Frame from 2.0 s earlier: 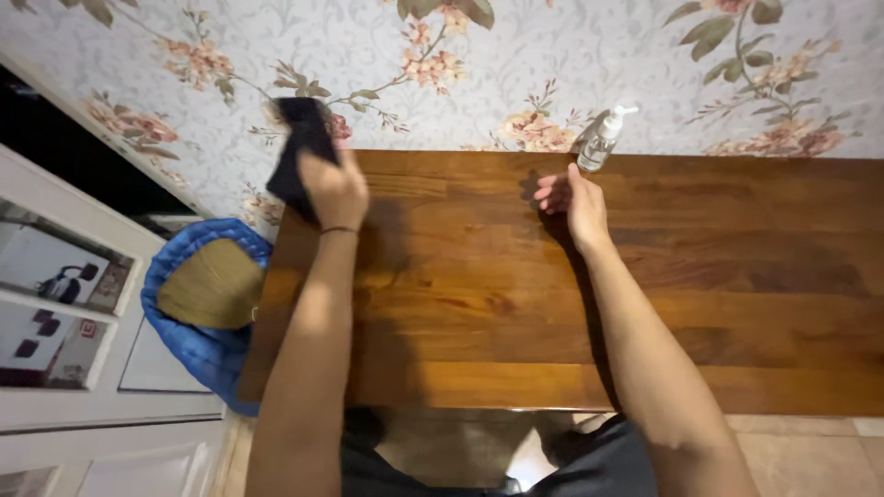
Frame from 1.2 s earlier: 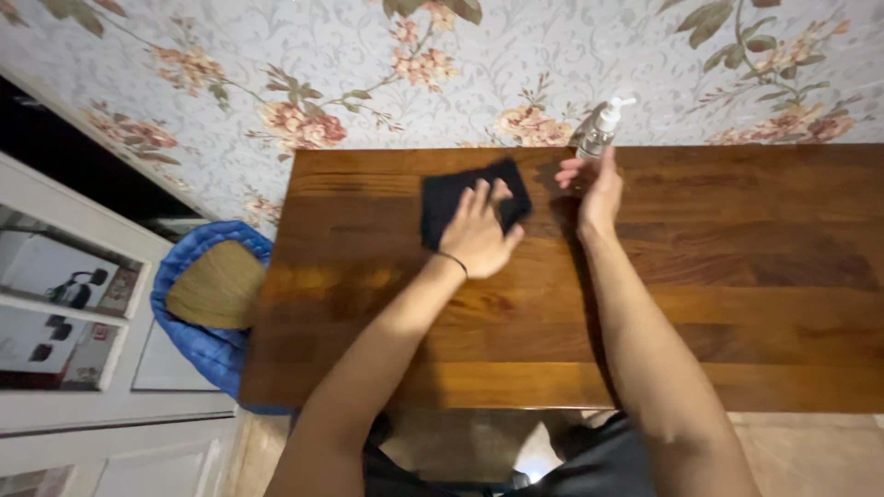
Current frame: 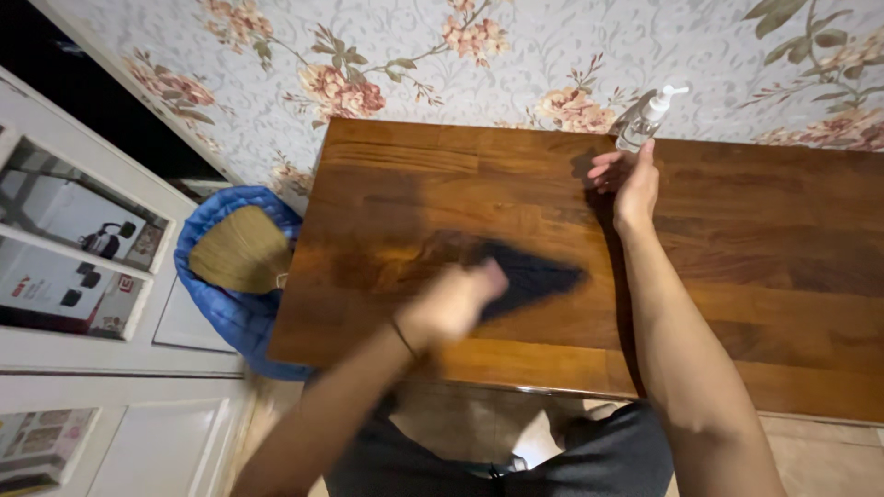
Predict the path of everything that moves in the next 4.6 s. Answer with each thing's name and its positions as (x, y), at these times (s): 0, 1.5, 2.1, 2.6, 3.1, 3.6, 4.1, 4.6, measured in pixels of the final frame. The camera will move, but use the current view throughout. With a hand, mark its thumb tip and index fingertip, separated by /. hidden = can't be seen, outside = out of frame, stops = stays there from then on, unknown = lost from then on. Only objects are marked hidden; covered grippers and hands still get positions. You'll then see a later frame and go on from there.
black cloth: (522, 276) (500, 203) (390, 147) (385, 144) (350, 135) (333, 139) stops
clear pump bottle with white top: (644, 121) (644, 121) (645, 125) (629, 185) (605, 240) (587, 252) (627, 273) (609, 281)
left hand: (496, 270)/(508, 259) (444, 188)/(465, 181) (358, 144)/(378, 135) (349, 143)/(370, 131) (316, 149)/(331, 133) (307, 154)/(312, 141) (304, 154)/(310, 143) (301, 156)/(304, 145)
right hand: (657, 143)/(600, 163) (620, 144)/(590, 166) (620, 134)/(676, 115) (635, 175)/(627, 172) (598, 214)/(592, 246) (570, 235)/(586, 262) (613, 262)/(624, 291) (588, 268)/(601, 293)

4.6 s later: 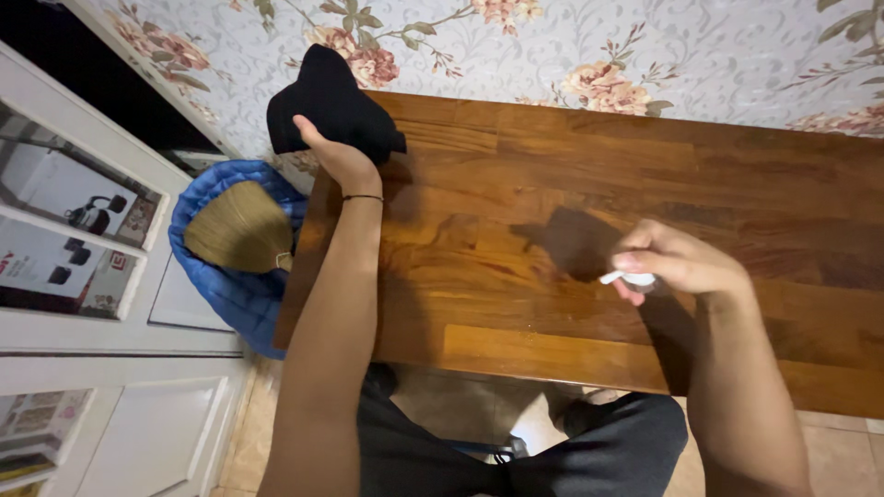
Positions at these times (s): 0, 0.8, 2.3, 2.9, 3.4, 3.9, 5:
black cloth: (333, 108) (337, 115) (360, 118) (362, 137) (411, 174) (536, 296) (344, 220)
clear pump bottle with white top: (637, 280) (680, 308) (587, 98) (591, 104) stops
left hand: (301, 125)/(303, 112) (305, 119)/(320, 106) (339, 108)/(363, 121) (407, 125)/(374, 94) (457, 201)/(443, 161) (566, 359)/(565, 312) (391, 245)/(369, 208)
right hand: (615, 266)/(625, 292) (646, 288)/(668, 318) (580, 109)/(616, 89) (709, 137)/(701, 133) (712, 133)/(678, 138) (711, 130)/(677, 136) (733, 131)/(677, 145)

